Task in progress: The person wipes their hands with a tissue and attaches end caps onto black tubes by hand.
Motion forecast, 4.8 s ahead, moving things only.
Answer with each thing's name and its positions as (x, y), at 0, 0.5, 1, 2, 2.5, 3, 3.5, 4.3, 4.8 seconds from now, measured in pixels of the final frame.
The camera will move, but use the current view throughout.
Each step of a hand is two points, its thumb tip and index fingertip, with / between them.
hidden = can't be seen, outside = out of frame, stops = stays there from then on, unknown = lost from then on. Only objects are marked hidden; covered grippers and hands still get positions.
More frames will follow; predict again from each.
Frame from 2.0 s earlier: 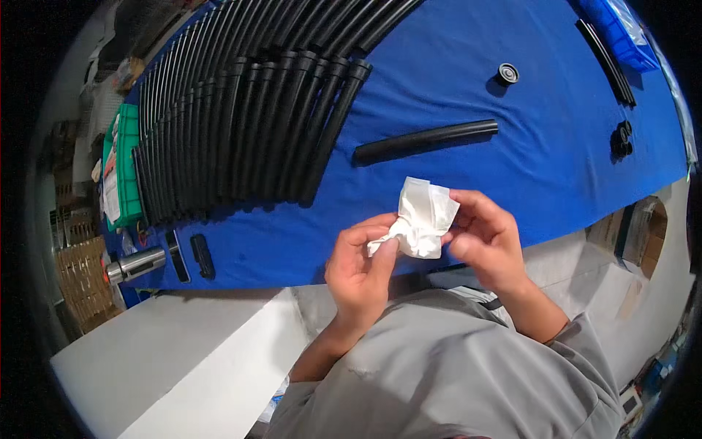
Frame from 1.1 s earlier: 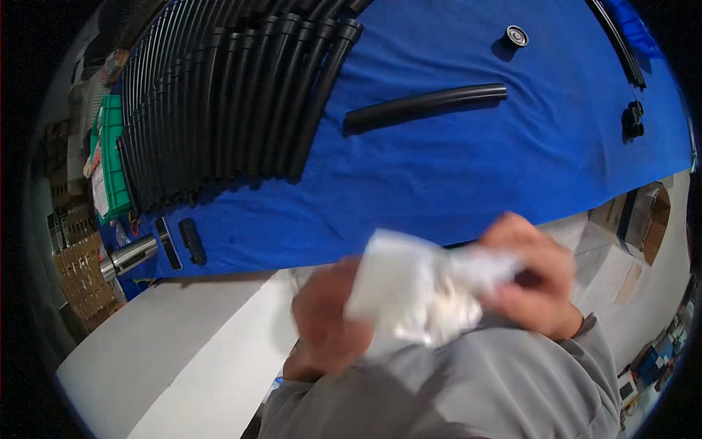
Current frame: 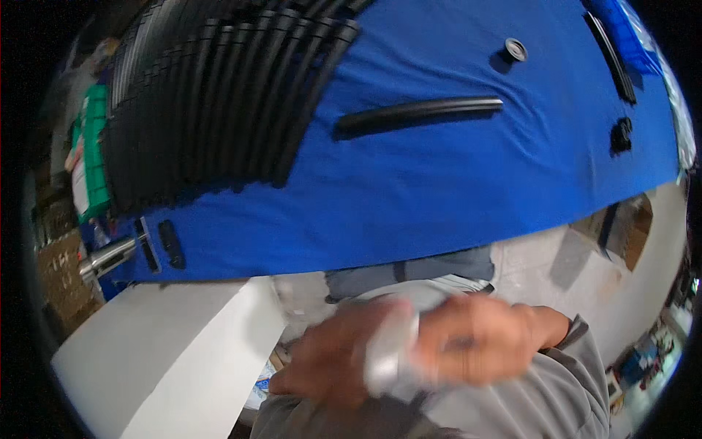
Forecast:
white tissue: (391, 351) (408, 225) (366, 229) (140, 264) hidden hidden hidden hidden hidden
black plastic tube: (419, 112) (419, 112) (419, 112) (419, 112) (419, 112) (419, 112) (419, 112) (419, 112) (424, 87)
left hand: (383, 318)/(390, 271) (398, 254)/(399, 215) (363, 248)/(347, 208) (140, 268)/(137, 270) (137, 273)/(136, 276) (184, 308)/(182, 308) (275, 291)/(274, 296) (405, 130)/(403, 87) (408, 104)/(402, 79)
right hand: (430, 362)/(401, 360) (420, 248)/(397, 197) (381, 238)/(362, 213) (289, 258)/(278, 254) (289, 281)/(280, 273) (273, 280)/(272, 271) (304, 303)/(285, 286) (466, 71)/(476, 33) (497, 49)/(502, 37)

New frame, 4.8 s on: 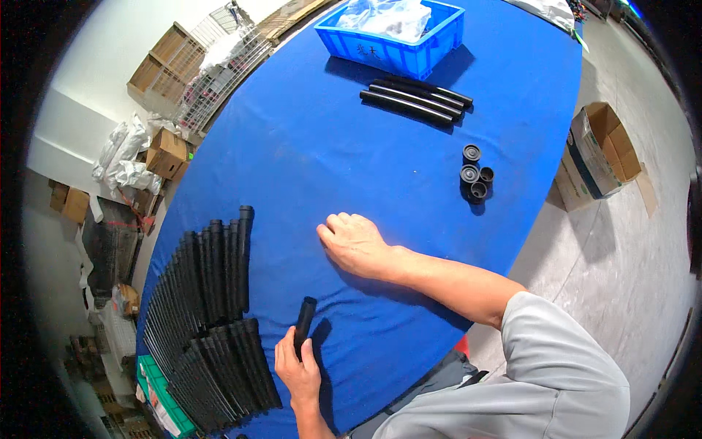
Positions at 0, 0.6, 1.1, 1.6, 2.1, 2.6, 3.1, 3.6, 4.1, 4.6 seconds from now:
black plastic tube: (303, 329) (301, 351) (310, 334) (317, 370) (329, 386) (317, 375) (317, 377) (317, 371) (317, 373) (319, 377)
left hand: (306, 341)/(293, 329) (291, 352)/(306, 340) (311, 368)/(297, 347) (312, 396)/(312, 380) (328, 406)/(344, 397) (323, 401)/(310, 386) (317, 399)/(327, 388) (324, 396)/(324, 382) (320, 399)/(322, 379) (321, 399)/(330, 383)
right hand: (330, 246)/(326, 232) (308, 344)/(289, 322) (313, 330)/(297, 317) (327, 366)/(301, 353) (339, 379)/(331, 379) (331, 376)/(306, 368) (329, 376)/(305, 369) (322, 369)/(320, 361) (323, 368)/(322, 360) (325, 372)/(326, 362)

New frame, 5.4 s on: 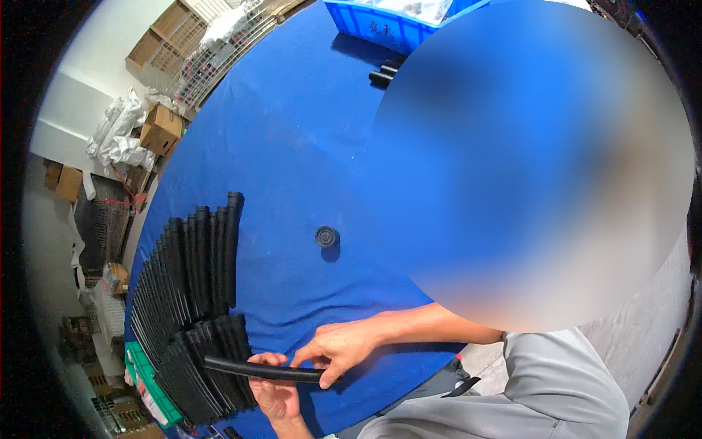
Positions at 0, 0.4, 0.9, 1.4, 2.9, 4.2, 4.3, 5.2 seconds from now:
black plastic tube: (267, 372) (277, 364) (306, 366) (314, 376) (302, 351) (283, 337) (283, 336) (282, 330)
round black end cap: (326, 237) (326, 237) (326, 237) (326, 237) (326, 237) (327, 241) (322, 251) (318, 283)
left hand: (266, 381)/(254, 354) (286, 372)/(269, 343) (317, 382)/(310, 363) (309, 394)/(314, 375) (310, 367)/(298, 349) (309, 310)/(291, 295) (308, 312)/(291, 298) (308, 309)/(298, 290)
right hand: (328, 386)/(294, 369) (302, 356)/(287, 332) (319, 376)/(298, 368) (326, 378)/(298, 373) (298, 347)/(288, 333) (335, 244)/(322, 227) (329, 254)/(317, 238) (322, 293)/(311, 278)

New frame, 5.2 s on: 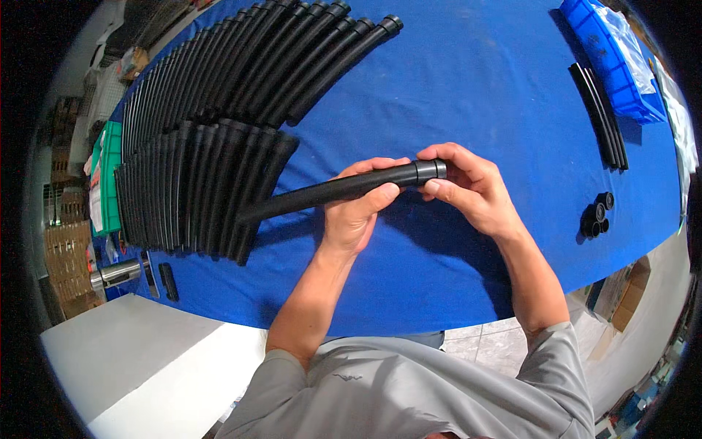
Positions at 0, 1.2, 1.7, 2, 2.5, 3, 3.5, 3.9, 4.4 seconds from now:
black plastic tube: (338, 191) (338, 213) (370, 224) (357, 226) (360, 218) (355, 215) (351, 214) stops
round black end cap: (431, 170) (425, 184) (420, 199) (400, 205) (403, 200) (394, 190) stops
left hand: (390, 187)/(388, 159) (392, 203)/(391, 178) (358, 241)/(353, 209) (345, 239)/(348, 211) (344, 239)/(345, 208) (345, 233)/(344, 207) (338, 231)/(335, 203) (331, 240)/(327, 220) (334, 233)/(327, 215)
right hand: (429, 184)/(420, 159) (416, 205)/(409, 171) (404, 219)/(400, 198) (389, 222)/(382, 199) (387, 220)/(379, 200) (431, 168)/(517, 88) (376, 210)/(372, 183) stops

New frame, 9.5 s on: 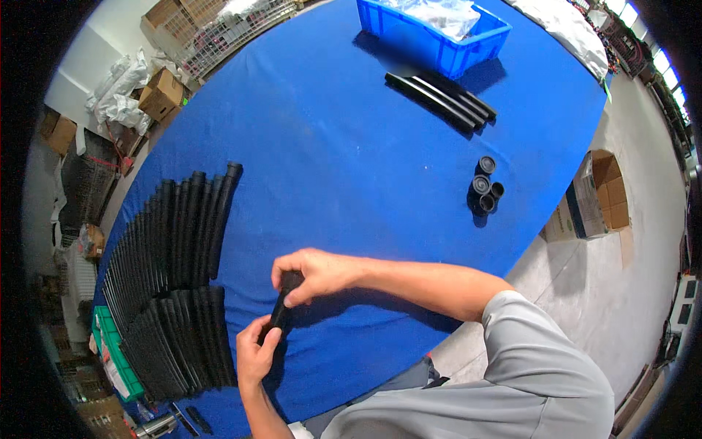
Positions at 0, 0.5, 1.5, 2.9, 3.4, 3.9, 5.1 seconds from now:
black plastic tube: (281, 309) (279, 313) (295, 307) (180, 330) (177, 329) hidden hidden
round black end cap: (292, 280) (291, 281) (314, 266) (168, 295) (168, 296) hidden hidden
left hand: (280, 331)/(278, 319) (279, 333)/(269, 322) (300, 321)/(286, 307) (191, 343)/(178, 339) (184, 339)/(172, 336) (195, 328)/(183, 322) (303, 267)/(302, 263)
right hand: (288, 302)/(281, 289) (290, 305)/(280, 287) (305, 288)/(295, 266) (299, 284)/(284, 250) (299, 283)/(284, 255) (287, 289)/(274, 268) (426, 109)/(439, 94)

